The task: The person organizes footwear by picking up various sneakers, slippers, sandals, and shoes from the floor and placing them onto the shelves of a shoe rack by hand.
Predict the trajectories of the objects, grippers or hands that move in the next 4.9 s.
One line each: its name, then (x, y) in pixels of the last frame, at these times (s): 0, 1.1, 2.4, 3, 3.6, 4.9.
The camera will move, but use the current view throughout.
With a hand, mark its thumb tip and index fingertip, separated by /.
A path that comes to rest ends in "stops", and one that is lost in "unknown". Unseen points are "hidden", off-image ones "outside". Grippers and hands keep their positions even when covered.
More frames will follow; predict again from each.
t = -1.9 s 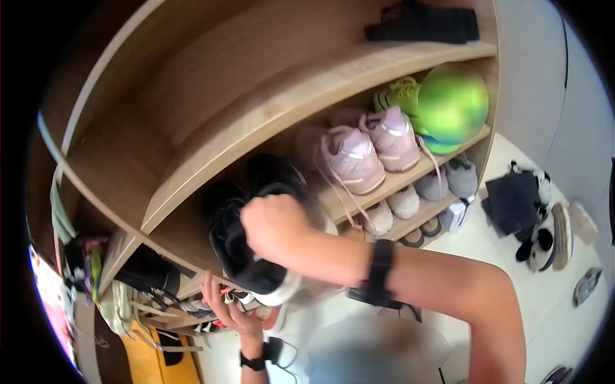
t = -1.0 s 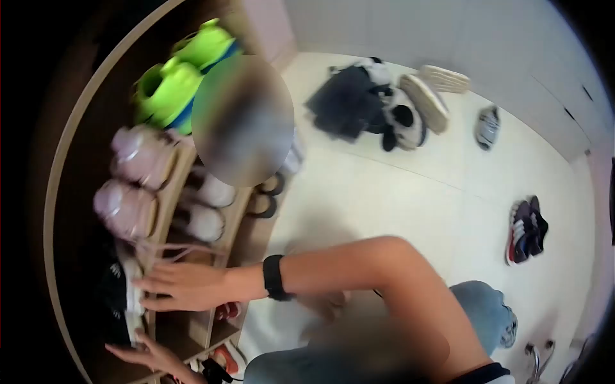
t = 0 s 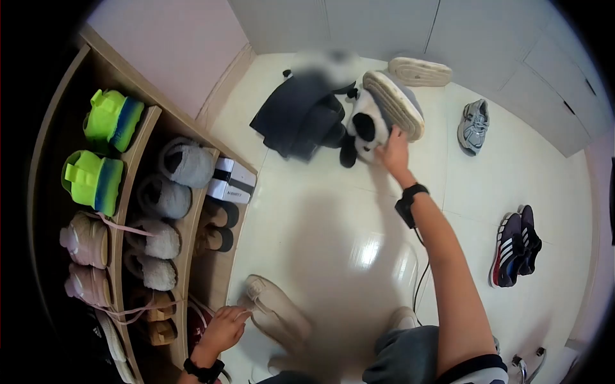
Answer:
black and white plush slipper: (366, 132) (384, 198) (379, 200) (379, 195) (377, 216) (331, 268)
gray fuzzy slipper: (394, 104) (391, 101) (408, 151) (408, 151) (398, 174) (45, 257)
gray fuzzy slipper: (421, 72) (421, 72) (412, 90) (405, 108) (434, 158) hidden
left hand: (241, 327)/(249, 316) (400, 210)/(383, 187) (390, 223)/(380, 206) (391, 216)/(380, 204) (379, 219)/(370, 207) (334, 283)/(332, 276)
right hand: (379, 147)/(395, 127) (403, 122)/(416, 102) (432, 89)/(433, 79) (427, 136)/(419, 123) (413, 177)/(430, 165) unknown

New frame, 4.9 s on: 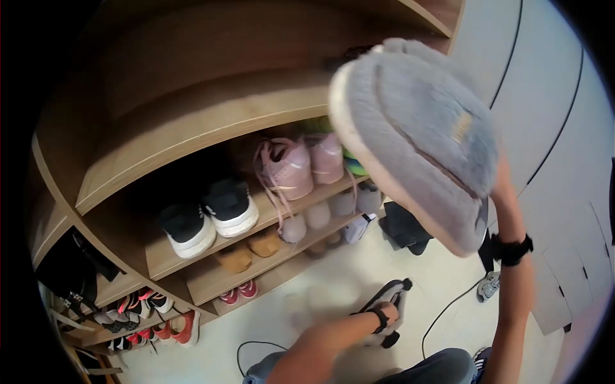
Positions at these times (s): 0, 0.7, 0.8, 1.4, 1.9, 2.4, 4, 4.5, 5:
black and white plush slipper: (384, 312) (348, 309) (342, 304) (356, 309) (432, 180) (491, 5) hidden hidden hidden
gray fuzzy slipper: (408, 154) (399, 276) (392, 272) (455, 227) (492, 54) outside hidden outside outside
gray fuzzy slipper: (428, 58) (417, 238) (414, 235) (481, 200) (477, 111) (446, 15) hidden (417, 4) (417, 4)
left hand: (383, 321)/(382, 317) (356, 315)/(353, 307) (360, 308)/(353, 300) (358, 321)/(362, 314) (420, 215)/(426, 200) outside/(396, 2) unknown
right hand: (469, 161)/(467, 132) (420, 262)/(423, 250) (416, 262)/(419, 248) (477, 232)/(484, 218) (530, 69)/(526, 53) outside unknown

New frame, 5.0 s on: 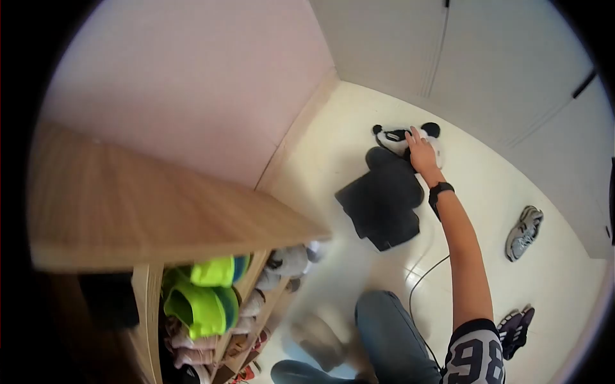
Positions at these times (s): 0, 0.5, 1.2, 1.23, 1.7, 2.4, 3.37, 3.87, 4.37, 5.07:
black and white plush slipper: (408, 142) (437, 160) hidden hidden hidden hidden hidden hidden hidden hidden
pair of purple striped sneakers: (514, 331) (514, 331) (514, 331) (514, 331) (514, 331) (514, 331) (514, 331) (514, 331) (509, 334) (494, 353)
right hand: (415, 151)/(411, 137) (437, 174)/(439, 162) unknown

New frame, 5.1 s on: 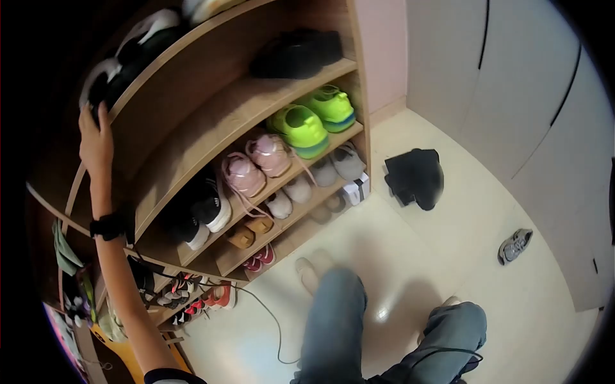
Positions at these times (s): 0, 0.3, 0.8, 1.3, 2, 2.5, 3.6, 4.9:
pair of purple striped sneakers: (477, 359) (464, 369) (510, 257) (247, 228) (251, 259) (282, 270) (228, 279) (140, 184)
left hand: (101, 106)/(87, 102) (105, 107)/(89, 101) (98, 147)/(77, 137) (98, 167)/(81, 154) (95, 165)/(82, 151) (98, 161)/(82, 150) (260, 331)/(232, 307) (122, 215)/(105, 213)
right hand: (477, 337)/(483, 338) (492, 322)/(496, 324) (517, 257)/(516, 256) (285, 254)/(307, 254) (284, 273)/(301, 273) (301, 269)/(315, 272) (271, 308)/(288, 300) (132, 196)/(139, 166)

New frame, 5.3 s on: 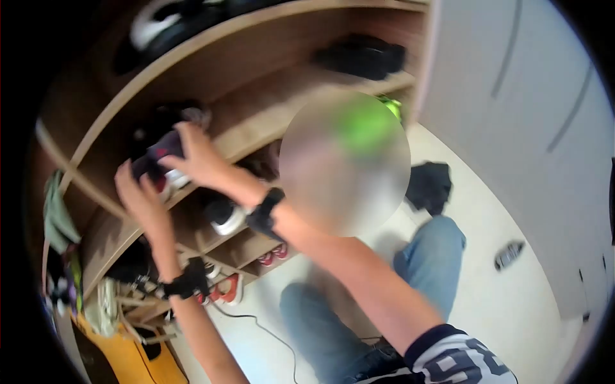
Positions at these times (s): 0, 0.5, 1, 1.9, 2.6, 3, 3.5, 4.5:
pair of purple striped sneakers: (168, 149) (162, 155) (160, 159) (167, 151) (167, 151) (167, 151) (167, 151) hidden
beige buckled flat shoe: (341, 278) (341, 278) (341, 278) (343, 268) (356, 272) (355, 268) (360, 272) (360, 272)
pair of red sneakers: (273, 255) (273, 255) (273, 255) (273, 255) (295, 244) (321, 228) (307, 237) (330, 221)
left hand: (143, 175)/(128, 161) (137, 178)/(122, 166) (155, 193)/(131, 181) (307, 286)/(300, 276) (291, 241)/(284, 235) (319, 223)/(310, 217) (285, 239)/(286, 238) (332, 232)/(321, 218)
right hand: (166, 163)/(179, 126) (179, 180)/(185, 138) (342, 272)/(332, 258) (349, 307)/(350, 303) (359, 301)/(360, 302) (357, 306)/(358, 308) (358, 295)/(361, 289) (422, 185)/(419, 175)

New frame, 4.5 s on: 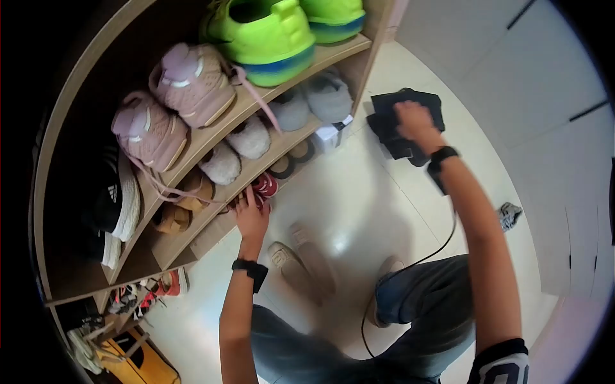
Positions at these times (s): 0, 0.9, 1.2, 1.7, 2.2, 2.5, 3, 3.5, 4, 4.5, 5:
pair of red sneakers: (259, 190) (257, 291) (256, 328) stops
pair of tall black boots: (406, 125) (405, 114) (391, 143) (356, 206) (356, 205) (357, 204) (359, 206) (365, 212) (372, 215) (368, 218) (366, 216)
left hand: (266, 203)/(248, 185) (264, 332)/(256, 323) (263, 358)/(259, 360) (346, 262)/(347, 244) (327, 284)/(328, 272) (342, 259)/(344, 246) (352, 286)/(357, 272) (354, 267)/(356, 262) (361, 251)/(369, 244) (366, 268)/(369, 266) (341, 265)/(340, 269)
right hand: (403, 127)/(399, 110) (417, 134)/(416, 110) (417, 163)/(411, 140) (370, 247)/(360, 222) (369, 246)/(358, 221) (369, 247)/(359, 221) (371, 244)/(360, 220) (394, 234)/(385, 205) (415, 220)/(406, 195) (395, 221)/(387, 194) (356, 187)/(357, 186)

